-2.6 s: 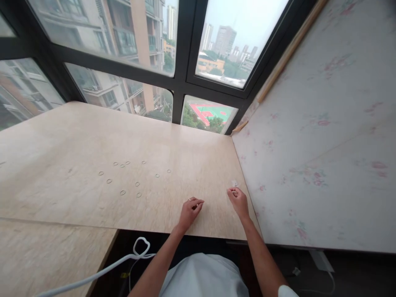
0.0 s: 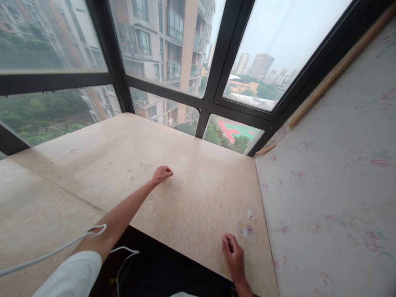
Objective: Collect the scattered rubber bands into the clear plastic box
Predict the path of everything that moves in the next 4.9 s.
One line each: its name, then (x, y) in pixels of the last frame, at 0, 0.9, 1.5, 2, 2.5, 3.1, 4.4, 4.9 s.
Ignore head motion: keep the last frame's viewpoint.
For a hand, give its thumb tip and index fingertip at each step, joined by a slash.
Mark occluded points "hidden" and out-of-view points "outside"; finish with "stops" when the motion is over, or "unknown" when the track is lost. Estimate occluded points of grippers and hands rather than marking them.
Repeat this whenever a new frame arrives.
olive-yellow rubber band: (172, 174) (243, 224) (242, 224) hidden hidden hidden hidden hidden
red rubber band: (150, 166) (150, 166) (150, 166) (150, 166) (150, 166) (152, 167) (221, 225) (249, 232)
left hand: (172, 174)/(171, 175) (241, 224)/(243, 225) (238, 219)/(241, 219) (216, 211)/(218, 212) (211, 214)/(210, 213) (212, 213)/(210, 215) stops
right hand: (224, 240)/(222, 239) (225, 238)/(222, 240) (224, 236)/(221, 236) (216, 232)/(217, 235) (161, 182)/(158, 177) (151, 170)/(153, 167) (221, 225)/(223, 226) (249, 232)/(248, 228)

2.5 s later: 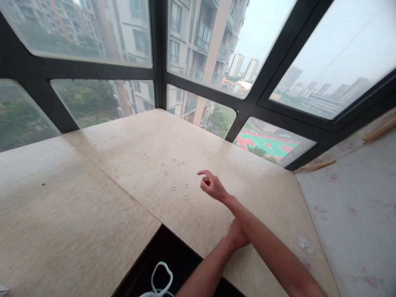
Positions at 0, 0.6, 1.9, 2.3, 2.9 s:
red rubber band: (183, 163) (184, 164) (277, 249) (312, 267) hidden
right hand: (202, 182)/(198, 175) (184, 167)/(185, 164) (280, 250)/(279, 252) (317, 269)/(309, 261) (302, 276)/(294, 269)

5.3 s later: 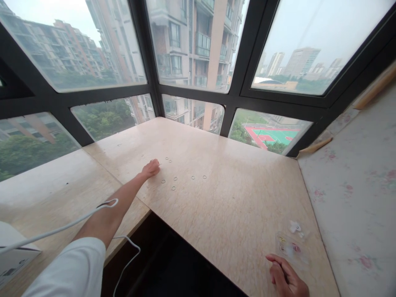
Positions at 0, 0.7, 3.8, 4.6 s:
brownish rubber band: (159, 167) (251, 205) hidden hidden
dark red rubber band: (160, 168) (160, 168) (188, 171) (290, 244)
left hand: (160, 167)/(160, 166) (246, 201)/(246, 204) unknown

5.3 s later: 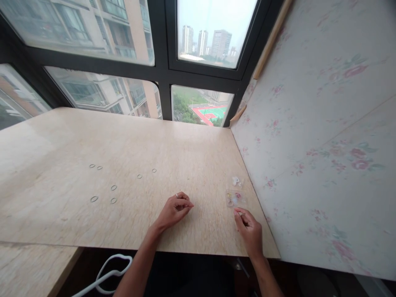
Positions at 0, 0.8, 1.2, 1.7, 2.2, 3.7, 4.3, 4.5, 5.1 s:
dark green rubber band: (94, 199) (94, 199) (94, 199) (91, 203) (158, 181) hidden hidden hidden hidden
left hand: (190, 206)/(194, 209) (149, 197)/(152, 196) (91, 201)/(92, 200) (89, 206)/(88, 207) (156, 186)/(155, 187) (183, 196)/(176, 211) (171, 196)/(173, 208) (172, 196)/(174, 208) (182, 197)/(178, 209)
right hand: (236, 213)/(234, 211) (227, 223)/(225, 217) (227, 224)/(224, 217) (226, 223)/(224, 217) (227, 223)/(219, 220) (203, 220)/(197, 214) (156, 173)/(154, 173) (156, 173)/(157, 175) (181, 179)/(180, 180)

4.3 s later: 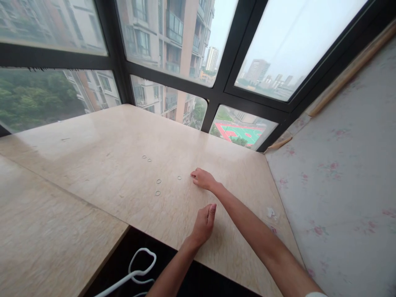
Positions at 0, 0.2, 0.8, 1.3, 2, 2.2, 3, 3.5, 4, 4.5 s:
small gray rubber band: (191, 176) (191, 176) (191, 176) (191, 176) (241, 201) (283, 226) hidden hidden hidden hidden
green rubber band: (158, 193) (158, 193) (158, 193) (158, 193) (158, 193) (158, 193) (158, 193) (158, 193) (168, 194) (240, 210)
left hand: (214, 205)/(212, 218) (215, 206)/(213, 218) (223, 210)/(215, 221) (223, 210)/(215, 220) (223, 210)/(215, 220) (223, 210)/(215, 220) (220, 213)/(212, 222) (161, 195)/(158, 191) (166, 194)/(167, 197) (240, 210)/(240, 209)
right hand: (194, 179)/(192, 177) (194, 178)/(194, 180) (218, 192)/(217, 192) (207, 178)/(203, 175) (234, 201)/(233, 202) (269, 223)/(269, 225) (274, 254)/(269, 253) (269, 257)/(265, 253) (269, 256)/(265, 253) (271, 253)/(265, 251)

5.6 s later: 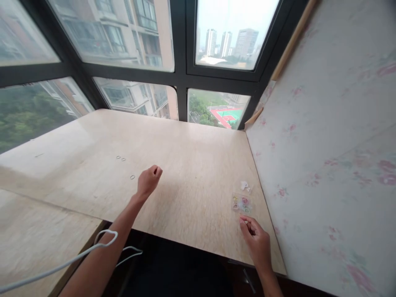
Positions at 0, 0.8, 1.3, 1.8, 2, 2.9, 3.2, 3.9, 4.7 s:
dark gray rubber band: (132, 177) (134, 176) (170, 172) (247, 200) hidden hidden hidden hidden hidden
light green rubber band: (153, 170) (153, 170) (153, 170) (153, 170) (153, 170) (153, 170) (154, 170) (186, 171) hidden
left hand: (159, 169)/(160, 176) (132, 180)/(135, 179) (168, 174)/(171, 173) (245, 199)/(248, 202) (250, 203)/(253, 208) (158, 170)/(158, 167) (153, 170)/(154, 172) (184, 171)/(185, 172) unknown

